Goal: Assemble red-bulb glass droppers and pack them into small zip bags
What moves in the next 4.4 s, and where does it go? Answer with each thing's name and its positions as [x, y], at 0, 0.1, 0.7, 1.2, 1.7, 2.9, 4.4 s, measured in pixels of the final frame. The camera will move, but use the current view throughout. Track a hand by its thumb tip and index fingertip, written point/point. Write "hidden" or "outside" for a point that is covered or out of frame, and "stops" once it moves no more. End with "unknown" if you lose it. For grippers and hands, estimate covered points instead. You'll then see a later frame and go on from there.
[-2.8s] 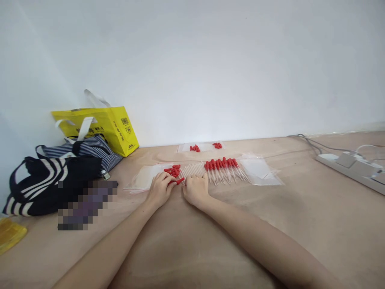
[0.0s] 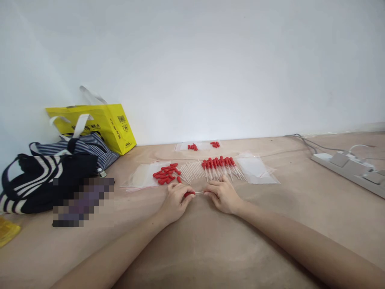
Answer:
red rubber bulb: hidden hidden hidden [179, 180] [179, 183] [180, 183] [190, 194]
glass dropper tube: hidden hidden hidden hidden [193, 176] [201, 191] [200, 194]
left hand: [193, 194]/[193, 197] [194, 195]/[194, 198] [195, 195]/[195, 196] [176, 183]/[179, 179] [178, 182]/[181, 180] [178, 183]/[181, 184] [195, 195]/[195, 197]
right hand: [207, 192]/[205, 195] [207, 192]/[205, 195] [204, 195]/[202, 196] [223, 171]/[220, 173] [198, 179]/[198, 179] [201, 193]/[205, 192] [204, 192]/[204, 197]

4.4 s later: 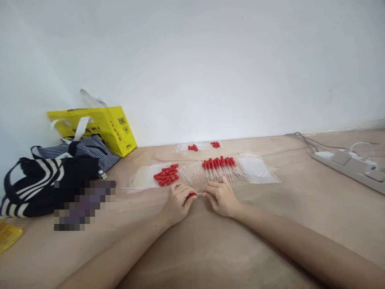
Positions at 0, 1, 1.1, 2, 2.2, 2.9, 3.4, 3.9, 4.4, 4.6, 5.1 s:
red rubber bulb: [191, 195] [232, 161] [231, 161] hidden hidden hidden hidden hidden hidden hidden hidden
red rubber bulb: hidden [172, 181] [172, 180] [177, 187] [179, 187] [188, 190] [188, 187] [188, 193] [190, 196] [190, 191] [224, 162]
glass dropper tube: hidden hidden hidden [187, 182] [190, 182] [202, 193] [200, 189] [199, 194] [200, 195] [199, 193] hidden
left hand: [196, 195]/[196, 198] [167, 183]/[175, 179] [165, 183]/[175, 178] [179, 189]/[180, 186] [178, 187]/[181, 189] [188, 192]/[192, 191] [190, 190]/[192, 190] [191, 194]/[193, 196] [194, 197]/[194, 199] [193, 193]/[194, 195] [163, 182]/[172, 179]
right hand: [205, 193]/[206, 198] [232, 166]/[231, 165] [233, 167]/[232, 165] [189, 183]/[192, 185] [191, 182]/[194, 183] [206, 193]/[209, 195] [207, 192]/[205, 194] [208, 193]/[205, 197] [205, 194]/[201, 198] [203, 196]/[202, 197] [221, 166]/[221, 163]

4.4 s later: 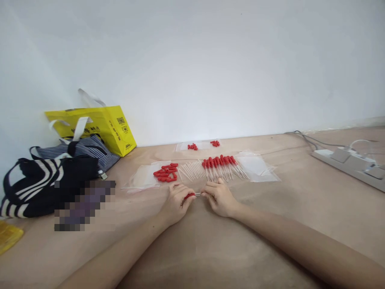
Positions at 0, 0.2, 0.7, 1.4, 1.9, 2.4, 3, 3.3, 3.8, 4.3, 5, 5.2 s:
red rubber bulb: [190, 195] [190, 190] [223, 160] hidden hidden hidden hidden hidden hidden hidden hidden hidden
red rubber bulb: hidden hidden [171, 180] [172, 180] [172, 180] [188, 187] [190, 189] [191, 192] [193, 195] [195, 196] [233, 162] [234, 162]
glass dropper tube: hidden hidden hidden hidden [190, 180] [208, 189] [202, 189] [201, 192] [202, 194] [203, 196] hidden hidden
left hand: [194, 195]/[194, 198] [193, 192]/[194, 194] [163, 181]/[172, 178] [169, 182]/[173, 181] [171, 181]/[172, 182] [189, 188]/[191, 189] [194, 190]/[194, 191] [193, 191]/[194, 193] [196, 196]/[197, 199] [197, 196]/[199, 199] [171, 179]/[171, 174] [174, 180]/[174, 177]
right hand: [205, 193]/[201, 197] [203, 195]/[202, 196] [221, 164]/[221, 162] [195, 176]/[197, 177] [191, 180]/[194, 182] [210, 192]/[215, 192] [208, 191]/[206, 194] [208, 194]/[206, 198] [208, 193]/[206, 198] [206, 194]/[205, 198] [237, 164]/[237, 164] [234, 166]/[236, 167]

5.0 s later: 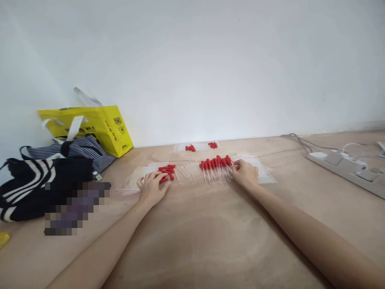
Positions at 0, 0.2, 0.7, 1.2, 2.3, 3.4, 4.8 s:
red rubber bulb: [164, 181] [163, 180] [161, 179] [163, 179] [186, 191] [189, 189] [193, 179]
glass dropper tube: hidden hidden [180, 179] [186, 182] [207, 186] [200, 191] [204, 183]
left hand: [168, 181]/[168, 176] [171, 182]/[171, 179] [164, 179]/[161, 178] [164, 179]/[164, 179] [187, 192]/[191, 193] [191, 191]/[195, 189] [189, 188]/[187, 178]
right hand: [234, 166]/[234, 165] [232, 168]/[234, 169] [181, 185]/[185, 185] [190, 185]/[194, 187] [212, 185]/[212, 188] [205, 195]/[200, 196] [209, 185]/[205, 186]

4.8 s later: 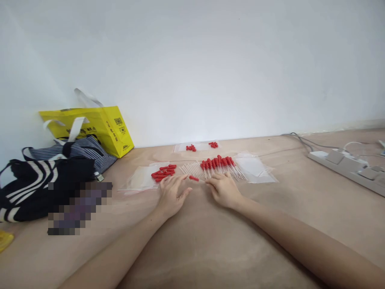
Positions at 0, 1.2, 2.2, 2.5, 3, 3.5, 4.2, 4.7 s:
red rubber bulb: [194, 178] [208, 169] hidden hidden hidden hidden hidden hidden
glass dropper tube: [205, 182] [216, 176] hidden hidden hidden hidden hidden hidden
red rubber bulb: hidden hidden [180, 165] [180, 165] [180, 165] [184, 165] [190, 186] [190, 188]
glass dropper tube: hidden hidden hidden hidden hidden hidden [202, 197] [205, 186]
pile of red rubber bulbs: [164, 173] [164, 173] [171, 172] [176, 176] [178, 183] [173, 182] stops
bunch of glass dropper tubes: [190, 169] [200, 174] [196, 181] stops
left hand: [190, 188]/[188, 177] [198, 170]/[200, 169] [171, 168]/[174, 167] [178, 172]/[181, 173] [177, 170]/[178, 171] [183, 166]/[181, 164] [189, 189]/[192, 186] [190, 191]/[193, 188]
right hand: [210, 184]/[206, 185] [219, 177]/[216, 178] [203, 184]/[205, 186] [204, 187]/[206, 191] [206, 191]/[206, 191] [192, 197]/[197, 199] [205, 201]/[209, 199] [211, 188]/[210, 191]

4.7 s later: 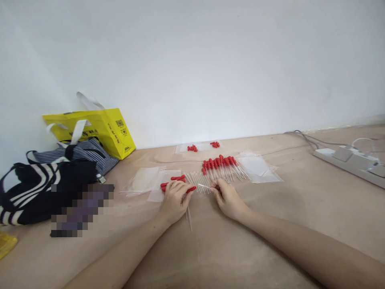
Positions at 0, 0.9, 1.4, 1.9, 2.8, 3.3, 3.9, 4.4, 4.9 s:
red rubber bulb: [191, 189] [193, 195] [194, 198] [198, 176] [198, 169] stops
glass dropper tube: [207, 187] [203, 195] [204, 198] [209, 184] [205, 179] stops
red rubber bulb: hidden hidden hidden hidden hidden hidden [173, 173] [193, 192] [192, 193]
glass dropper tube: [190, 218] [190, 218] [190, 218] [190, 218] [196, 211] [200, 200] [215, 192] [206, 192] [204, 194]
left hand: [192, 192]/[195, 189] [195, 196]/[197, 197] [199, 199]/[198, 202] [189, 192]/[189, 185] [181, 192]/[177, 191] [177, 182]/[177, 180] [175, 174]/[174, 178] [192, 195]/[196, 195] [193, 195]/[196, 195]
right hand: [213, 189]/[212, 192] [211, 194]/[211, 199] [209, 196]/[208, 201] [211, 186]/[210, 189] [189, 200]/[195, 200] [205, 200]/[209, 202] [219, 192]/[217, 196] [215, 195]/[211, 197] [212, 196]/[208, 198]

